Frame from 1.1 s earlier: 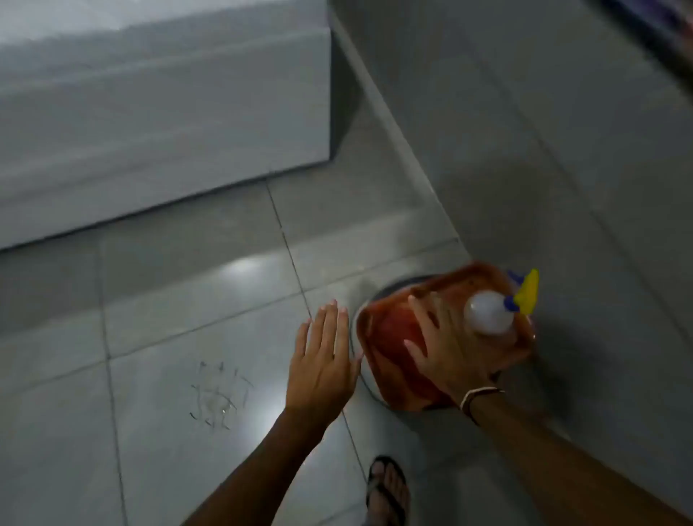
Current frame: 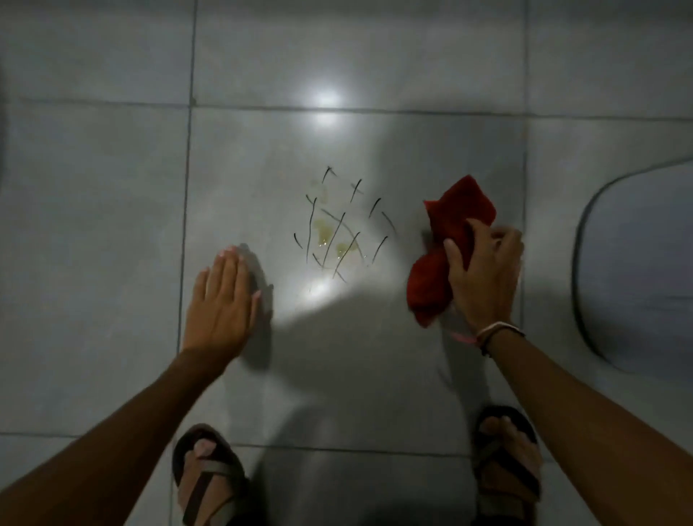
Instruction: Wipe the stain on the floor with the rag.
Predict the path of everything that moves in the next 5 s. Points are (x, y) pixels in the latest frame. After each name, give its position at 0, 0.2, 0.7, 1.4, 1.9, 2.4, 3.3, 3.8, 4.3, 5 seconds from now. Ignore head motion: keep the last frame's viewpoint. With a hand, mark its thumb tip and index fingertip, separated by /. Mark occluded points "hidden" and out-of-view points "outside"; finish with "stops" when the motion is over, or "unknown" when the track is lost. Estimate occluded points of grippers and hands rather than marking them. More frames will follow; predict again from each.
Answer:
red rag: (449, 247) (438, 238) (365, 300) (405, 226) (399, 243) (379, 298) (347, 164) (434, 222) (384, 286) (368, 257)
left hand: (257, 290)/(238, 263) (249, 280)/(230, 245) (244, 279)/(228, 245) stops
right hand: (450, 243)/(472, 223) (424, 233)/(441, 207) (371, 340)/(357, 302) (398, 257)/(391, 220) (403, 270)/(388, 237) (385, 328)/(366, 295) (327, 191)/(332, 155) (424, 250)/(420, 214) (385, 318)/(368, 286) (381, 282)/(358, 258)

